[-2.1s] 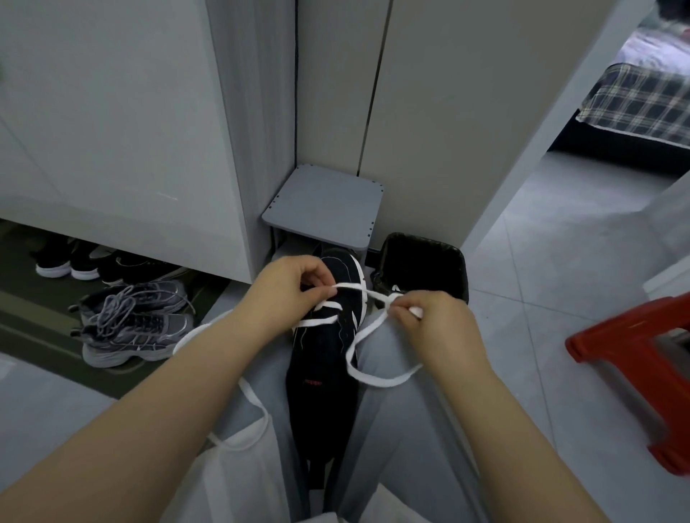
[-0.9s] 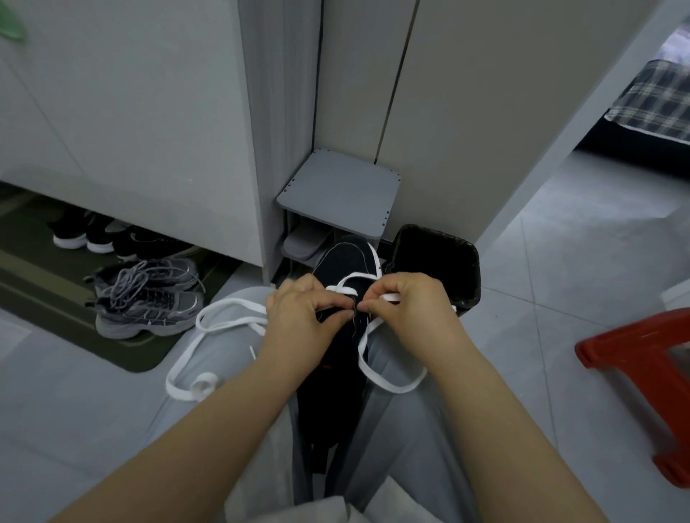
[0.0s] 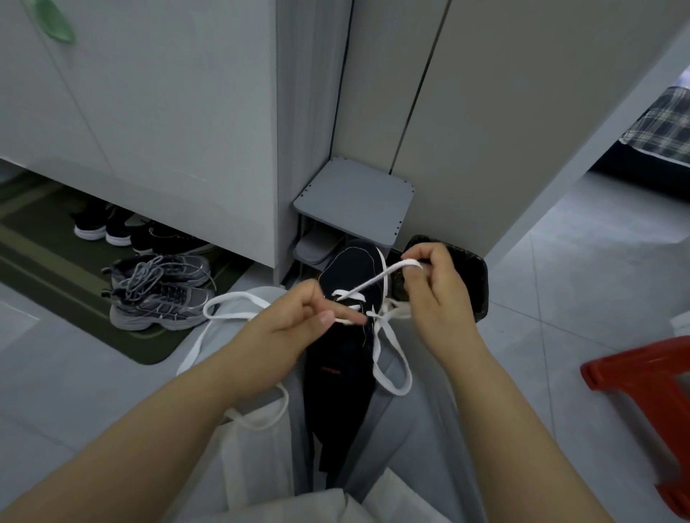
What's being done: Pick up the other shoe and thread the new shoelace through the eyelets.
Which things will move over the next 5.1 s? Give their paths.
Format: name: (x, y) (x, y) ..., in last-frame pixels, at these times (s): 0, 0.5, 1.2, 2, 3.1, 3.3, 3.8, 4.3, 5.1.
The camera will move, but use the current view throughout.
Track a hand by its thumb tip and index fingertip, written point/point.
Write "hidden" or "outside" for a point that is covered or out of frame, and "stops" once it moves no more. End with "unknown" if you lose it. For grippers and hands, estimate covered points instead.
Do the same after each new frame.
white shoelace: (372, 302) (333, 312) (336, 307) (328, 302) (332, 319) (322, 328) (327, 311) (308, 270) (333, 322)
left hand: (335, 314)/(327, 326) (291, 326)/(270, 357) (265, 260)/(271, 290) (214, 215)/(196, 242) (322, 353)/(288, 369) (283, 368)/(252, 389) (317, 310)/(298, 319) (291, 179)/(314, 191) (323, 273)/(320, 285)
right hand: (408, 261)/(400, 262) (363, 324)/(393, 298) (380, 318)/(395, 311) (398, 292)/(384, 304) (364, 332)/(362, 300) (365, 330)/(364, 290) (357, 331)/(359, 307) (317, 270)/(305, 279) (377, 293)/(369, 312)

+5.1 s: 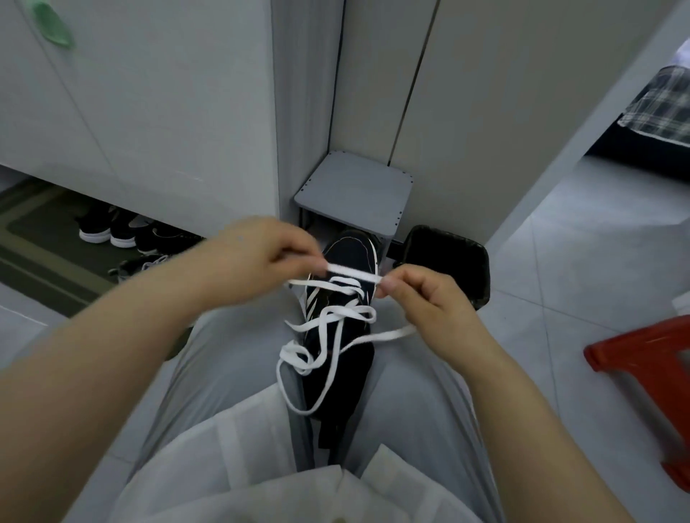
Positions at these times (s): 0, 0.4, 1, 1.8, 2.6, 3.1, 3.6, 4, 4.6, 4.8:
white shoelace: (340, 307) (330, 294) (331, 288) (299, 363) (300, 364) (301, 369) (301, 369) (299, 371) (350, 301) (346, 299)
left hand: (329, 261)/(325, 273) (226, 251)/(227, 256) (314, 277)/(318, 288) (310, 289)/(304, 296) (313, 282)/(309, 294) (314, 287)/(310, 295) (321, 287)/(317, 298) (285, 322)/(297, 313) (328, 288)/(331, 282) (315, 274)/(304, 281)
right hand: (381, 278)/(374, 296) (392, 288)/(375, 291) (339, 268)/(341, 299) (326, 298)/(322, 290) (325, 299)/(315, 293) (323, 299)/(315, 290) (332, 292)/(323, 292) (328, 294)/(323, 297) (462, 280)/(467, 289) (387, 328)/(386, 333)

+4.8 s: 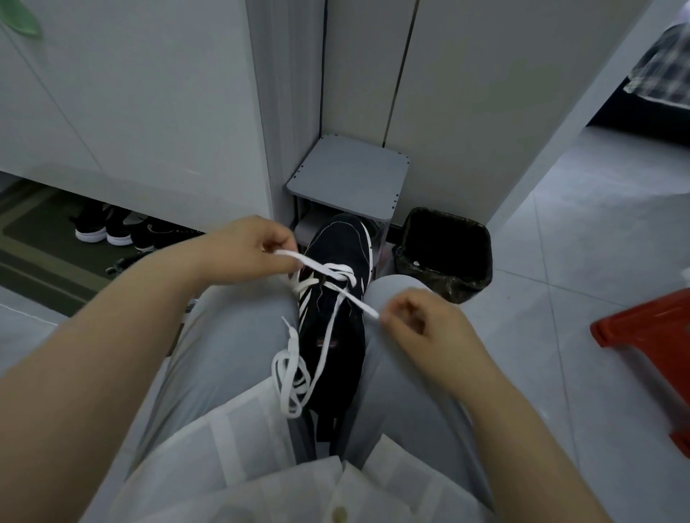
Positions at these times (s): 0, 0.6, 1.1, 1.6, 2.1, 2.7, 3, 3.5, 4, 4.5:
white shoelace: (339, 287) (339, 281) (312, 274) (339, 278) (335, 281) (347, 286) (341, 289) (325, 289) (331, 285) (363, 289)
left hand: (305, 263)/(294, 271) (257, 210)/(244, 230) (250, 213)/(237, 229) (278, 243)/(279, 263) (296, 272)/(297, 278) (335, 335)/(322, 304) (315, 449)/(326, 382) (266, 283)/(271, 289) (248, 298)/(253, 315) (349, 306)/(356, 300)
right hand: (382, 315)/(381, 320) (539, 237)/(546, 252) (330, 272)/(336, 266) (461, 248)/(456, 252) (376, 284)/(367, 293) (468, 282)/(462, 315) (393, 342)/(366, 309) (344, 286)/(359, 281) (383, 272)/(384, 283) (364, 376)/(361, 368)

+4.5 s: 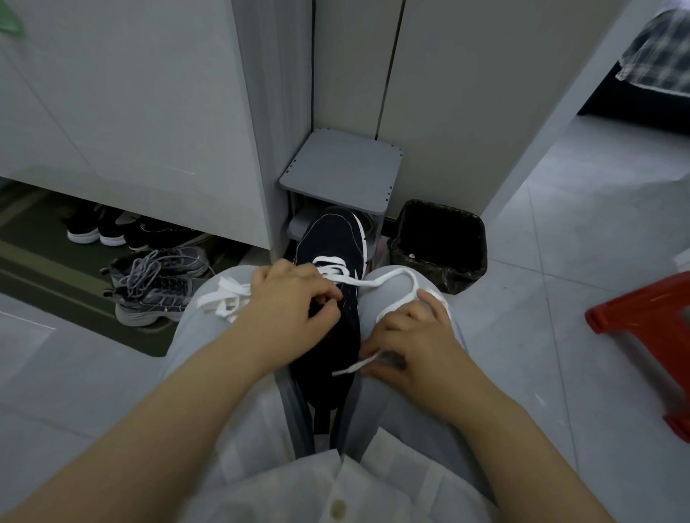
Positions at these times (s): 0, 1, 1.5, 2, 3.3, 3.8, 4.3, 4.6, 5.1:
black sneaker: (332, 321) (333, 321) (332, 319) (332, 319) (328, 319) (328, 323) (326, 322) (323, 324) (318, 326)
white shoelace: (356, 280) (344, 276) (337, 277) (334, 277) (328, 282) (339, 283) (323, 281) (319, 284) (312, 286)
left hand: (341, 297)/(350, 291) (344, 290)/(345, 282) (345, 329)/(342, 324) (301, 283)/(296, 296) (274, 232)/(264, 247) (312, 276)/(327, 299) (309, 317)/(276, 333) (290, 319)/(271, 326) (303, 297)/(284, 300)
right hand: (359, 366)/(356, 358) (360, 286)/(354, 288) (359, 278)/(362, 263) (370, 266)/(368, 268) (352, 310)/(380, 262) (353, 313)/(379, 265) (345, 303)/(362, 263) (345, 309)/(356, 278) (313, 338)/(312, 320)

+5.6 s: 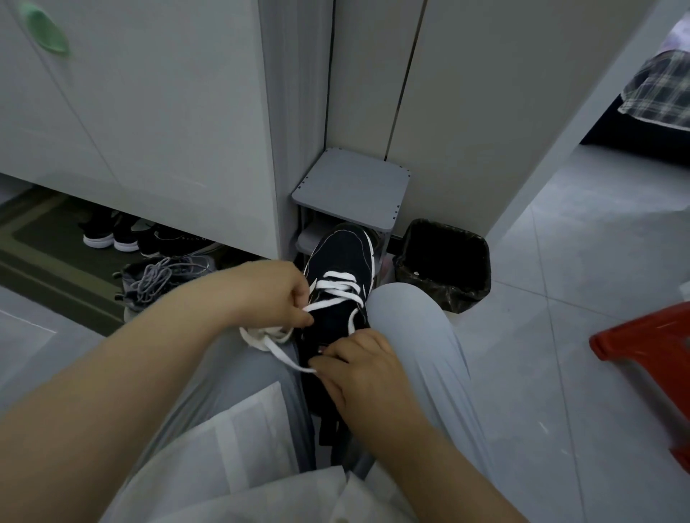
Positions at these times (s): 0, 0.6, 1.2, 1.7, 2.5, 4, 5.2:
black sneaker: (336, 324) (336, 324) (336, 324) (336, 324) (321, 326) (328, 331) (331, 331)
white shoelace: (321, 305) (323, 307) (308, 294) (338, 294) (318, 286) (295, 282) (302, 282)
left hand: (316, 318)/(302, 320) (348, 162)/(373, 176) (194, 248)/(208, 242) (338, 295)/(340, 285) (310, 280)/(313, 282) (312, 296)/(312, 299) (312, 295)/(323, 295)
right hand: (325, 370)/(313, 366) (323, 255)/(307, 269) (398, 302)/(385, 312) (364, 302)/(356, 294) (327, 275)/(327, 301) (323, 299)/(309, 302) (325, 300)/(318, 297)

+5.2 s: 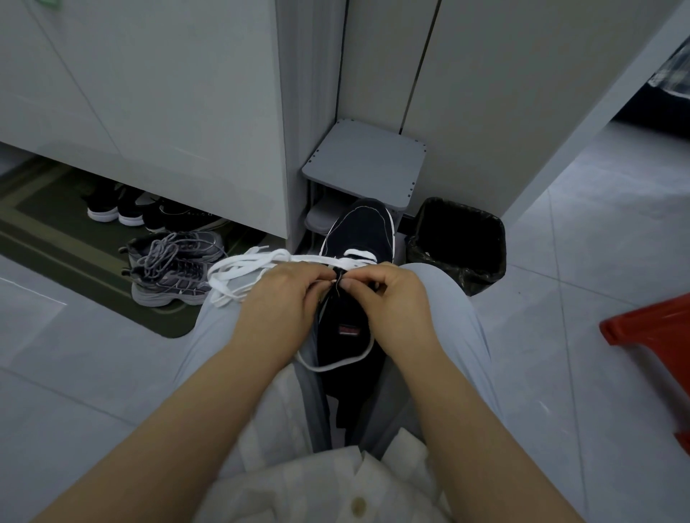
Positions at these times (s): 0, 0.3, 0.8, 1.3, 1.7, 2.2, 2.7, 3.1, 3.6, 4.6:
white shoelace: (318, 262) (347, 268) (326, 274) (349, 271) (345, 272) (368, 273) (381, 285) (374, 285) (371, 287) (395, 317)
left hand: (330, 277)/(340, 276) (340, 282)/(329, 264) (239, 198)/(259, 211) (296, 257)/(305, 259) (337, 268)/(329, 239) (334, 262)/(337, 273) (363, 292)/(355, 285) (329, 407)/(330, 379) (256, 288)/(269, 279) (387, 312)/(400, 300)
right hand: (342, 281)/(335, 278) (408, 243)/(399, 244) (398, 295)/(392, 297) (460, 232)/(459, 243) (370, 280)/(369, 273) (500, 238)/(495, 247) (515, 249)/(516, 255) (495, 255)/(483, 256) (534, 257)/(484, 269) (482, 292)/(463, 281)

